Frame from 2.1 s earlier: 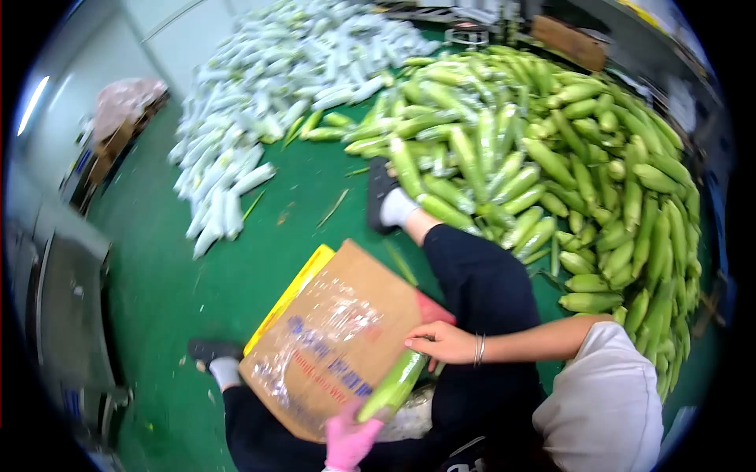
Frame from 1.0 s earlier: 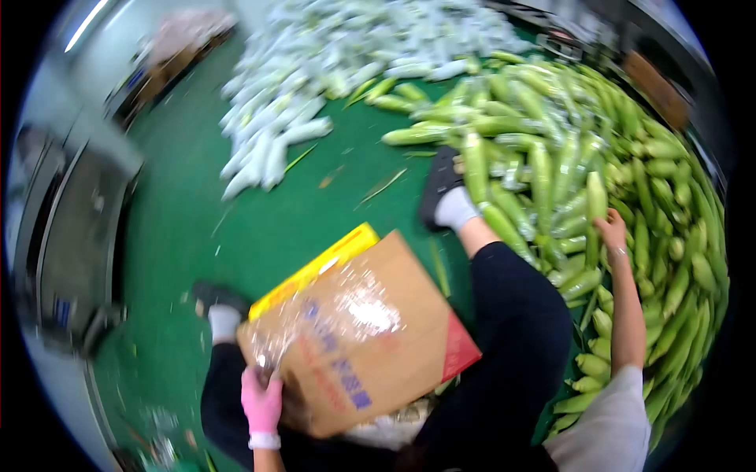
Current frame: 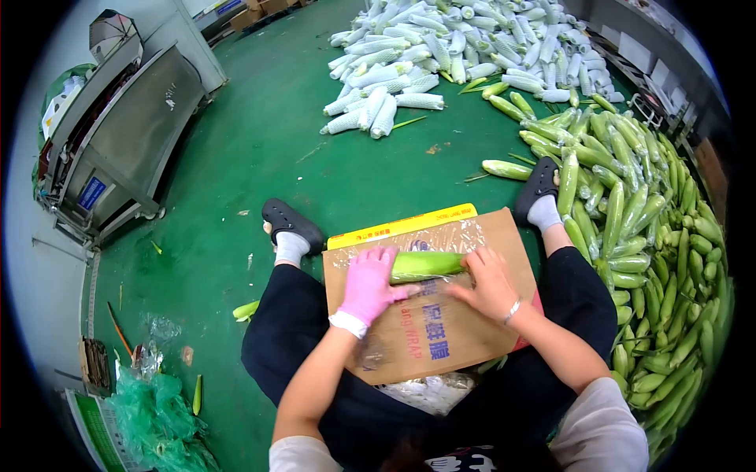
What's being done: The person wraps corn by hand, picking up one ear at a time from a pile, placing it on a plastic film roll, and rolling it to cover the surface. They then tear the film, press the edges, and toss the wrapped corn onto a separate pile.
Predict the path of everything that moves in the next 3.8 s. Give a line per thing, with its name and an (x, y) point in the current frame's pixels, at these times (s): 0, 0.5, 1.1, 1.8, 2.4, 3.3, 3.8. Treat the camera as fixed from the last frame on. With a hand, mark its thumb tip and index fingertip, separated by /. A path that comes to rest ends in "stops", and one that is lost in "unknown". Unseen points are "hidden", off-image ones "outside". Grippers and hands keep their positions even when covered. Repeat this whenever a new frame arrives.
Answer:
ear of green corn: (423, 264) (428, 336) (454, 346) (548, 259) (593, 229) stops
ear of green corn: hidden hidden hidden hidden (705, 337) (408, 252) (414, 254)
clear plastic cling film: (419, 250) (423, 287) (404, 285) (514, 284) (458, 272) (396, 262) (418, 256)
left hand: (411, 278)/(392, 248) (430, 354)/(418, 319) (460, 360)/(458, 366) (591, 261)/(579, 243) (391, 279)/(388, 274) (338, 264)/(345, 269) (404, 286)/(391, 238)
right hand: (458, 279)/(461, 259) (455, 330)/(464, 309) (422, 314)/(409, 288) (568, 310)/(564, 320) unknown

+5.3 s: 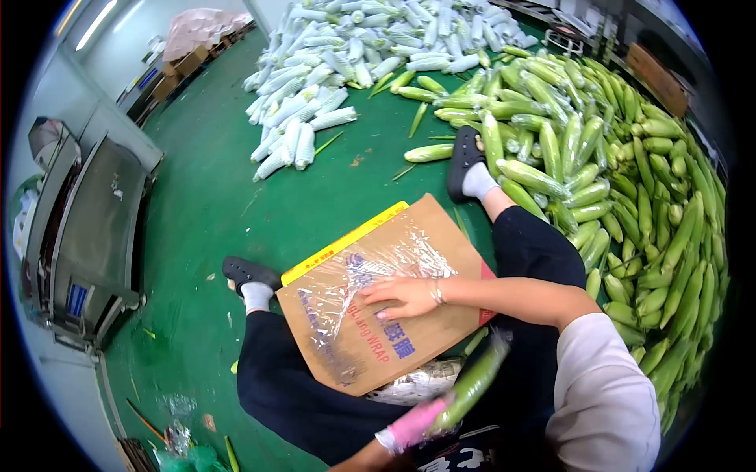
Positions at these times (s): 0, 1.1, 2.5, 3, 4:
ear of green corn: (469, 387) (586, 102) stops
ear of green corn: hidden (588, 298) (370, 282) (373, 292) (474, 356)
clear plastic cling film: (372, 283) (395, 276) (368, 265) (349, 273) (438, 284)
left hand: (447, 392)/(456, 395) (337, 308)/(333, 301) (368, 309)/(345, 284) (374, 309)/(346, 286) (476, 348)/(466, 336)
right hand: (387, 322)/(371, 306) (575, 304)/(595, 299) (432, 253)/(435, 251) (363, 266)/(368, 259) (488, 322)/(478, 332)

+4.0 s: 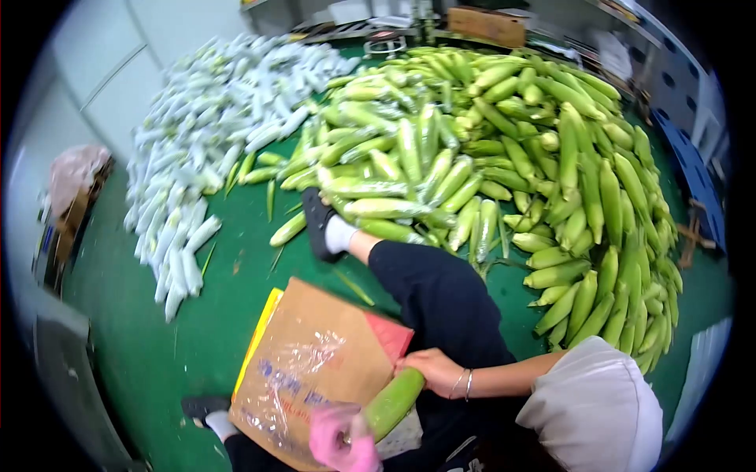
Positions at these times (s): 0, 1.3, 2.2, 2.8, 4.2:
ear of green corn: hidden (547, 225) (275, 399) (303, 390) (377, 392)
clear plastic cling film: (301, 375) (288, 374) (251, 391) (294, 370) (307, 365)
left hand: (369, 409)/(354, 403) (266, 445)/(263, 443) (234, 433)/(241, 430) (315, 417)/(288, 405) (318, 389)/(311, 372)
right hand: (397, 364)/(394, 376) (569, 222)/(562, 203) (304, 386)/(267, 385) (306, 335)/(307, 335) (404, 364)/(407, 378)

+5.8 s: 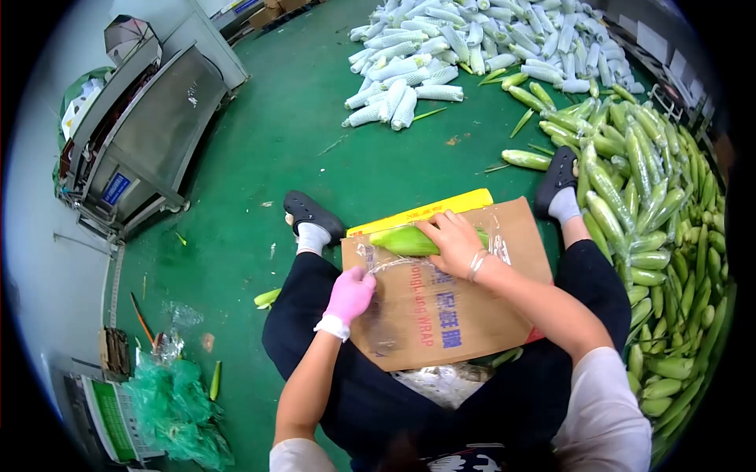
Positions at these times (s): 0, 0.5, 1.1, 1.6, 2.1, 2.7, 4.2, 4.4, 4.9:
ear of green corn: (417, 241) (446, 236) (461, 295) (505, 308) (527, 392) (617, 353) hidden hidden hidden
ear of green corn: hidden hidden hidden hidden hidden (651, 394) (637, 344) (659, 311) (394, 378)
clear plastic cling film: (425, 254) (446, 253) (433, 259) (437, 284) (442, 287) (546, 279) (472, 278) (458, 273) (436, 281)
left hand: (367, 278)/(366, 282) (430, 266)/(418, 229) (440, 317)/(423, 287) (481, 327)/(471, 307) (494, 389)/(508, 414) (546, 344)/(538, 339) (384, 313)/(383, 312) (402, 315)/(400, 307) (363, 323)/(379, 328)
right hand: (437, 256)/(424, 222) (476, 276)/(482, 256) (459, 276)/(469, 257) (430, 307)/(427, 309) (455, 329)/(433, 311) (583, 341)/(574, 346) (631, 355)/(646, 349) (646, 338)/(660, 322) (380, 410)/(388, 354)

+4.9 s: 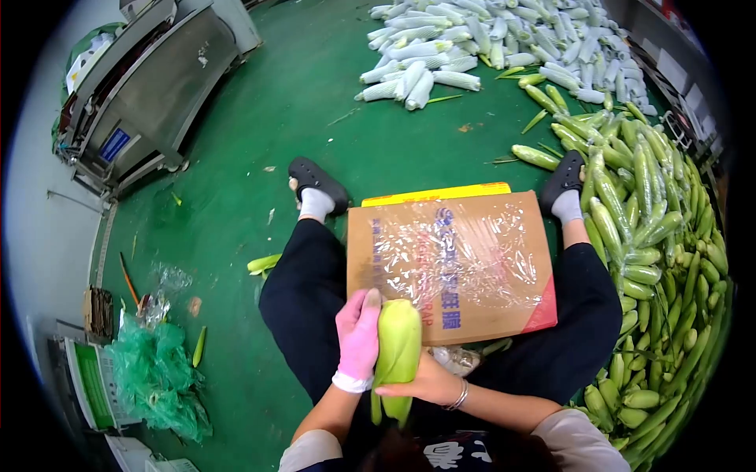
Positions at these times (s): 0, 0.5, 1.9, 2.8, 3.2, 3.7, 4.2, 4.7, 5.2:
ear of green corn: (398, 354) (476, 315) (475, 291) (500, 313) (508, 361) (629, 242) (651, 173) stops
ear of green corn: hidden hidden hidden hidden hidden (673, 385) (663, 375) (651, 365) (445, 236)
loose corn husk leaves: (377, 395) (263, 305) (182, 334) stops
clear plastic cling film: (449, 260) (449, 260) (471, 266) (442, 262) (451, 258) (451, 258) (461, 260) (448, 244) (428, 253)
left hand: (374, 294)/(387, 301) (247, 313)/(253, 311) (449, 313)/(439, 283) (491, 315)/(481, 316) (479, 384)/(468, 373) (608, 270)/(601, 250) (421, 257)/(416, 250) (376, 293)/(365, 282) (404, 297)/(384, 294)
right hand: (381, 386)/(392, 329) (464, 348)/(474, 308) (539, 275)/(538, 277) (460, 273)/(443, 261) (514, 309)/(503, 318) (600, 273)/(598, 276) (646, 387)/(652, 373) (644, 382)/(657, 364) (458, 252)/(454, 214)

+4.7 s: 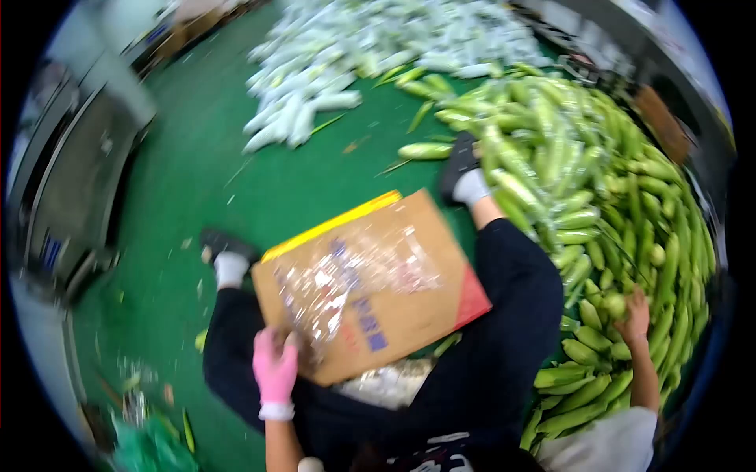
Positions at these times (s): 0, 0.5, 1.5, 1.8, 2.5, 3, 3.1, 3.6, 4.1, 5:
ear of green corn: (617, 306) (309, 278) (375, 351) (355, 291) (435, 402) (551, 225) (569, 170) hidden hidden hidden
ear of green corn: hidden hidden hidden hidden hidden hidden hidden (597, 322) (615, 235) (332, 279)
clear plastic cling film: (348, 271) (333, 286) (358, 308) (330, 271) (353, 267) (424, 280) (424, 280) (403, 268) (356, 265) (318, 264)
left hand: (292, 339)/(280, 332) (324, 334)/(306, 336) (371, 365)/(356, 334) (360, 313)/(331, 281) (410, 402)/(413, 407) (514, 265)/(495, 236) (506, 242)/(495, 221) (351, 305)/(352, 297) (300, 330)/(282, 324) (330, 286)/(307, 267)
right hand: (622, 316)/(628, 295) (352, 279)/(334, 245) (418, 323)/(413, 305) (363, 265)/(366, 237) (387, 298)/(380, 293) (494, 278)/(493, 285) (521, 195)/(524, 206) (586, 319)/(599, 310) (622, 242)/(623, 230) (356, 288)/(341, 263)

